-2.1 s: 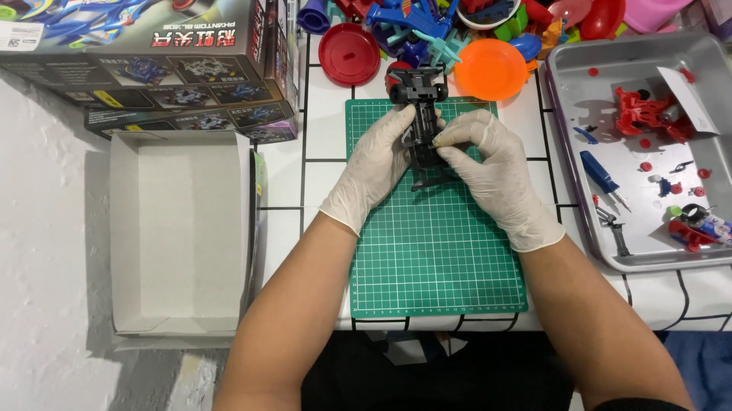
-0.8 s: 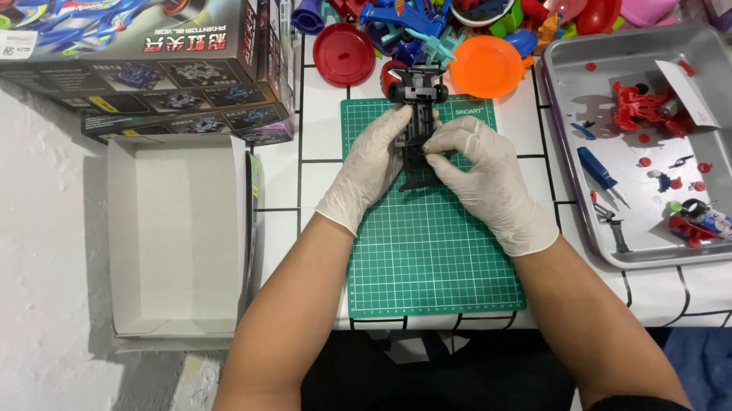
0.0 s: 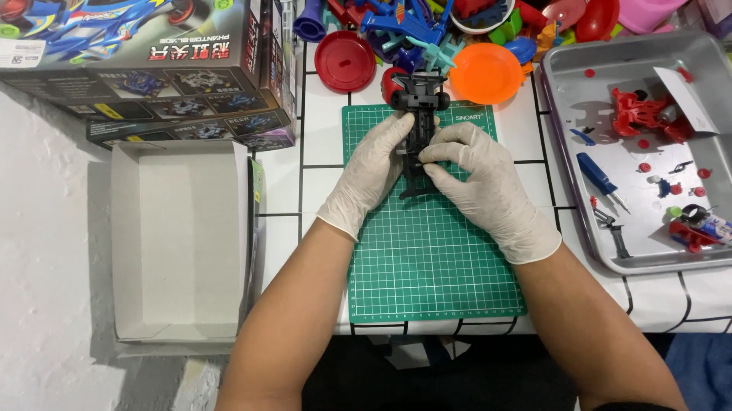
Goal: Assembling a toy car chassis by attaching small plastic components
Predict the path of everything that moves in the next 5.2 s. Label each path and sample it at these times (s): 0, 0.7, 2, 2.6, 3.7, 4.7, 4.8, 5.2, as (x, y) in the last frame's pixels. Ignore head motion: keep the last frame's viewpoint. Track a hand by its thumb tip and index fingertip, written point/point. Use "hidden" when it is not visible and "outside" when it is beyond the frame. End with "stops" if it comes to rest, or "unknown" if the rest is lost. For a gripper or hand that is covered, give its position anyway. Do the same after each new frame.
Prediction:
black toy car chassis: (420, 134) (408, 128) (396, 124) (404, 128) (408, 128) (414, 132) (417, 132) (422, 137)
left hand: (415, 116)/(426, 100) (399, 106)/(416, 102) (383, 104)/(406, 99) (391, 110)/(414, 107) (399, 108)/(417, 109) (406, 109)/(420, 112) (413, 110)/(425, 115) (429, 115)/(443, 112)
right hand: (423, 164)/(422, 158) (411, 184)/(421, 135) (445, 159)/(443, 151) (470, 136)/(463, 123) (461, 137)/(461, 133) (443, 157)/(447, 151) (437, 159)/(441, 145) (428, 165)/(430, 145)

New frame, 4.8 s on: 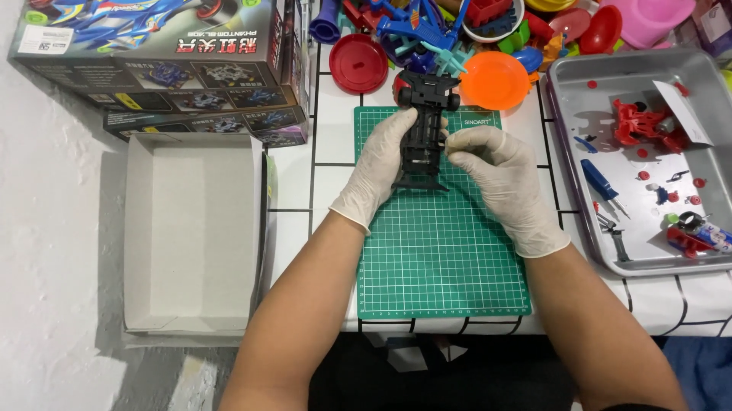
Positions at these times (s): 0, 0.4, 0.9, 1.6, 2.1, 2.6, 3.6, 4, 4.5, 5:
left hand: (423, 108)/(433, 114) (439, 112)/(451, 111) (426, 114)/(440, 118) (430, 117)/(453, 119) (430, 122)/(450, 115) (430, 125)/(451, 112) (437, 124)/(454, 108) (439, 123)/(454, 106) (444, 123)/(455, 107) (438, 118)/(455, 110)
right hand: (444, 156)/(448, 142) (435, 161)/(439, 141) (447, 154)/(449, 147) (437, 155)/(436, 152) (432, 154)/(433, 152) (430, 152)/(431, 149) (428, 156)/(431, 156) (426, 160)/(431, 155) (423, 159)/(430, 146) (425, 160)/(429, 146)

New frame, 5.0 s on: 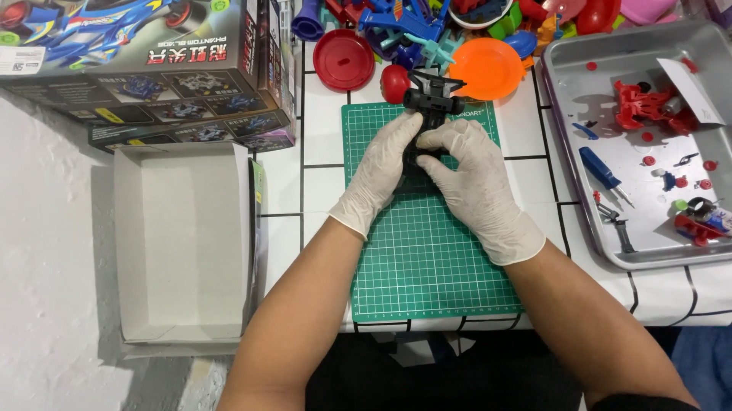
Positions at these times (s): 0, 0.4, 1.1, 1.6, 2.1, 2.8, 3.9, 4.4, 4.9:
black toy car chassis: (427, 129) (426, 128) (413, 124) (410, 122) (405, 118) (404, 119) (416, 126) (416, 128) (421, 134)
left hand: (425, 115)/(444, 105) (427, 113)/(446, 106) (400, 99)/(413, 110) (400, 98)/(420, 106) (388, 94)/(406, 98) (391, 92)/(415, 93) (408, 105)/(421, 103) (409, 105)/(422, 107) (413, 108)/(426, 106)
right hand: (416, 159)/(418, 145) (419, 154)/(418, 142) (427, 155)/(410, 144) (439, 147)/(419, 128) (405, 160)/(413, 117) (402, 167)/(409, 122) (414, 146)/(426, 100) (425, 140)/(434, 99) (451, 118)/(470, 85)

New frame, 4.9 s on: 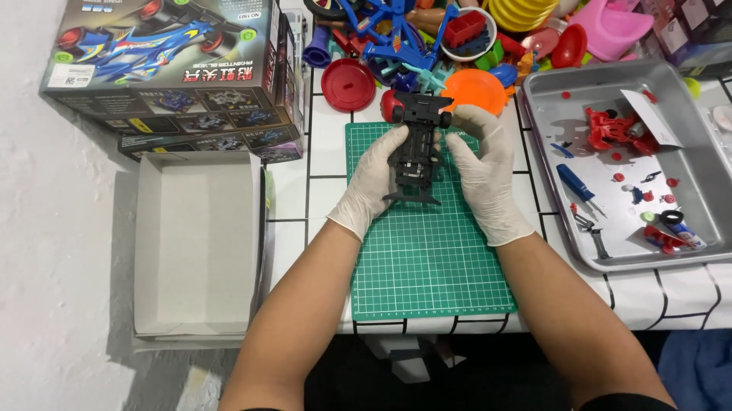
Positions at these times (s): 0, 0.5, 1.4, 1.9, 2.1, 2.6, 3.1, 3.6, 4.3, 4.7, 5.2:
black toy car chassis: (417, 148) (418, 149) (419, 149) (435, 163) (434, 163) (425, 155) (414, 146) (409, 141) (410, 162) (418, 158) (392, 177)
left hand: (410, 126)/(421, 125) (412, 127)/(422, 119) (413, 128)/(424, 122) (429, 144)/(439, 131) (432, 143)/(442, 128) (417, 134)/(430, 127) (402, 127)/(414, 127) (398, 122)/(417, 123) (409, 141)/(409, 144) (416, 153)/(421, 149) (385, 177)/(390, 175)
right hand: (444, 136)/(460, 108) (459, 132)/(462, 110) (456, 133)/(472, 100) (445, 146)/(460, 94) (448, 145)/(455, 101) (468, 137)/(472, 94) (450, 150)/(456, 106) (461, 143)/(466, 106) (436, 156)/(435, 162) (440, 156)/(438, 167) (502, 131)/(501, 139)

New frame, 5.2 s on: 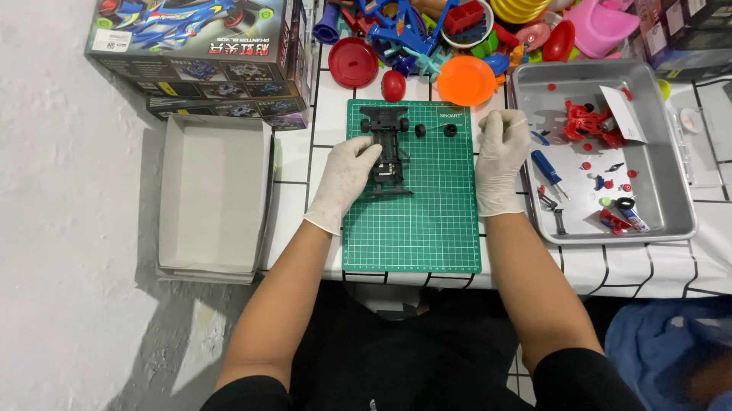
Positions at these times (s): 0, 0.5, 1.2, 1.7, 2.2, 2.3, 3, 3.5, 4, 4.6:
black toy car chassis: (387, 151) (399, 159) (401, 150) stops
left hand: (381, 151)/(386, 149) (397, 155)/(391, 147) (405, 160)/(388, 141) (472, 187)/(462, 198) (482, 208)/(468, 219) (486, 215)/(470, 222) (474, 203)/(459, 213) (468, 209)/(451, 222) (468, 203)/(455, 216) (474, 216)/(467, 233)
right hand: (487, 117)/(486, 124) (481, 116)/(472, 125) (554, 134)/(476, 97) (516, 215)/(457, 153) (517, 209)/(458, 158) (520, 208)/(456, 158) (529, 241)/(469, 163) (510, 237)/(475, 163) (471, 251)/(459, 171) (537, 239)/(487, 162)

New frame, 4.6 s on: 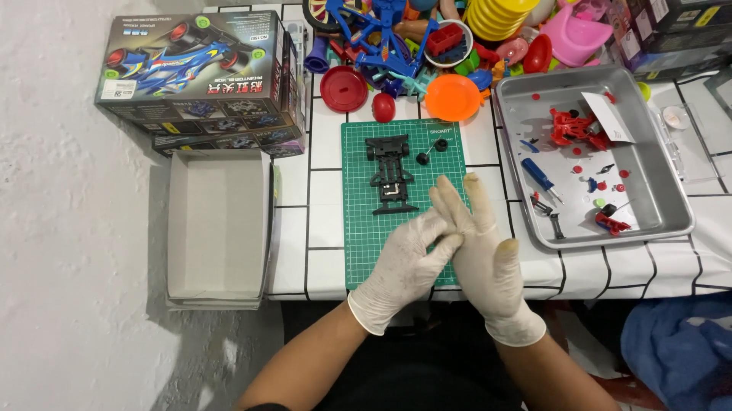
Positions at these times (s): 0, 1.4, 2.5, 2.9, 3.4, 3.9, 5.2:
left hand: (463, 230)/(458, 247) (471, 243)/(457, 237) (466, 253)/(446, 247) (451, 243)/(438, 246) (463, 264)/(453, 268) (412, 252)/(430, 259) (326, 162)/(393, 121)
right hand: (521, 250)/(470, 178) (527, 240)/(468, 164) (432, 234)/(431, 173) (439, 226)/(437, 173) (407, 231)/(423, 172) (422, 199)/(465, 145) (417, 262)/(418, 244)

